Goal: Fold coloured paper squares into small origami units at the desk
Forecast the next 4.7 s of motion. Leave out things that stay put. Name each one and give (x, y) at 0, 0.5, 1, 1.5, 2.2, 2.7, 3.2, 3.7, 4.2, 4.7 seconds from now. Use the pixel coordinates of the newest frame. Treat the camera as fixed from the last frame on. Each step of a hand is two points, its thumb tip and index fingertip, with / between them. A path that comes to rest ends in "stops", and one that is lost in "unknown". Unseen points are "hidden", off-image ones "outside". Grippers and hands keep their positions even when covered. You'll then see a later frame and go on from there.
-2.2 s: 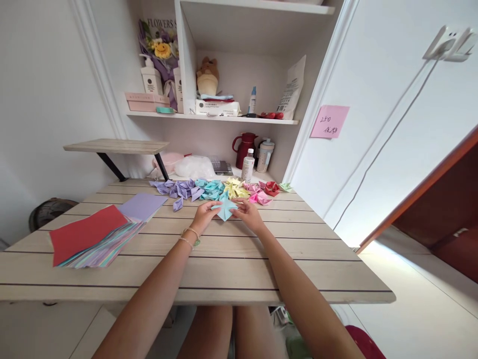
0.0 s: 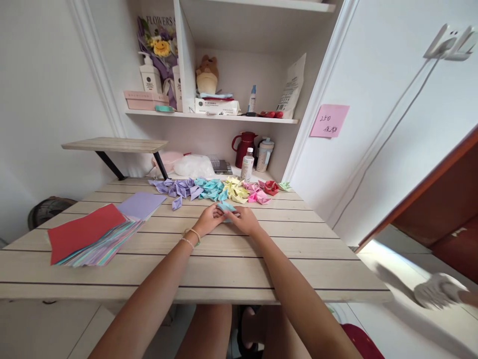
left hand: (230, 218)/(226, 210) (227, 212)/(225, 202) stops
right hand: (226, 213)/(230, 220) (228, 210)/(224, 209) (229, 211)/(224, 208) (229, 213)/(226, 211) (231, 214)/(227, 211) (232, 209)/(233, 211) (232, 209)/(231, 206) (230, 210)/(228, 211) (229, 214)/(227, 214) (235, 210)/(229, 207)

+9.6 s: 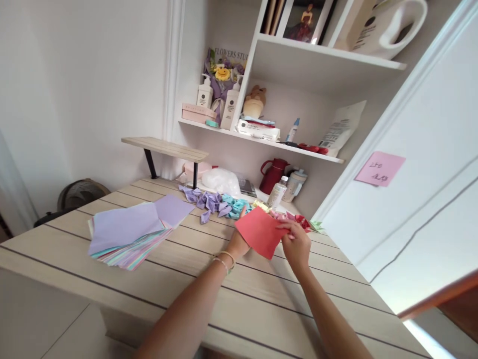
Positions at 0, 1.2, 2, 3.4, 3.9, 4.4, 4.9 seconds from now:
red origami paper: (261, 232) (276, 235) (276, 238) (284, 234) (285, 242) stops
left hand: (261, 233)/(251, 210) (255, 228)/(243, 220) (257, 232)/(259, 234) (267, 242)/(263, 229) (265, 239)/(261, 233) stops
right hand: (287, 234)/(279, 229) (278, 238)/(278, 224) (268, 253)/(263, 244) (275, 238)/(273, 240) (279, 241)/(282, 237) (281, 235)/(275, 236) (277, 240)/(272, 234)

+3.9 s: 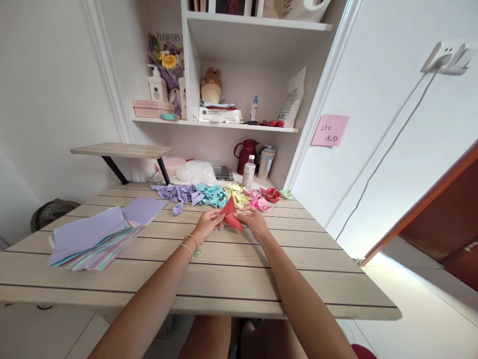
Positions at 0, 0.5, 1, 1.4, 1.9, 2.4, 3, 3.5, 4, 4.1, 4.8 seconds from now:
red origami paper: (231, 214) (232, 214) (231, 216) (231, 222) (231, 222) (232, 226) (224, 226) (231, 218) (231, 218) stops
right hand: (237, 215)/(243, 212) (237, 210)/(235, 212) (235, 215)/(233, 211) (234, 224)/(230, 218) (231, 224)/(230, 208) (239, 220)/(232, 216) (231, 226)/(228, 221) (238, 212)/(241, 211) (234, 219)/(232, 212) (234, 218)/(231, 216) (231, 221)/(229, 218)

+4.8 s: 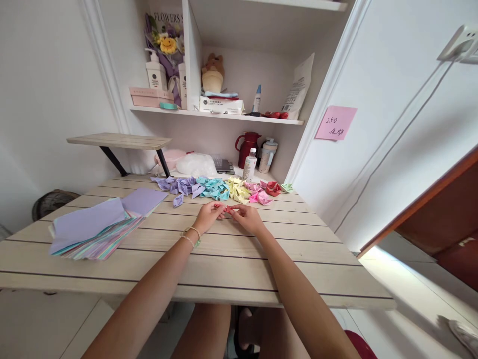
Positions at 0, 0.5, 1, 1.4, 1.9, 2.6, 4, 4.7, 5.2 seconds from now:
left hand: (226, 208)/(225, 208) (228, 210)/(226, 208) (230, 216)/(235, 206) (232, 215)/(237, 206) (227, 208)/(227, 207) (229, 212)/(227, 206) (229, 213)/(226, 216) (230, 213)/(230, 213) (234, 217)/(233, 210)
right hand: (231, 213)/(230, 210) (232, 210)/(230, 211) (236, 211)/(232, 210) (236, 208)/(234, 201) (235, 206)/(234, 210) (231, 212)/(230, 206) (233, 208)/(228, 214) stops

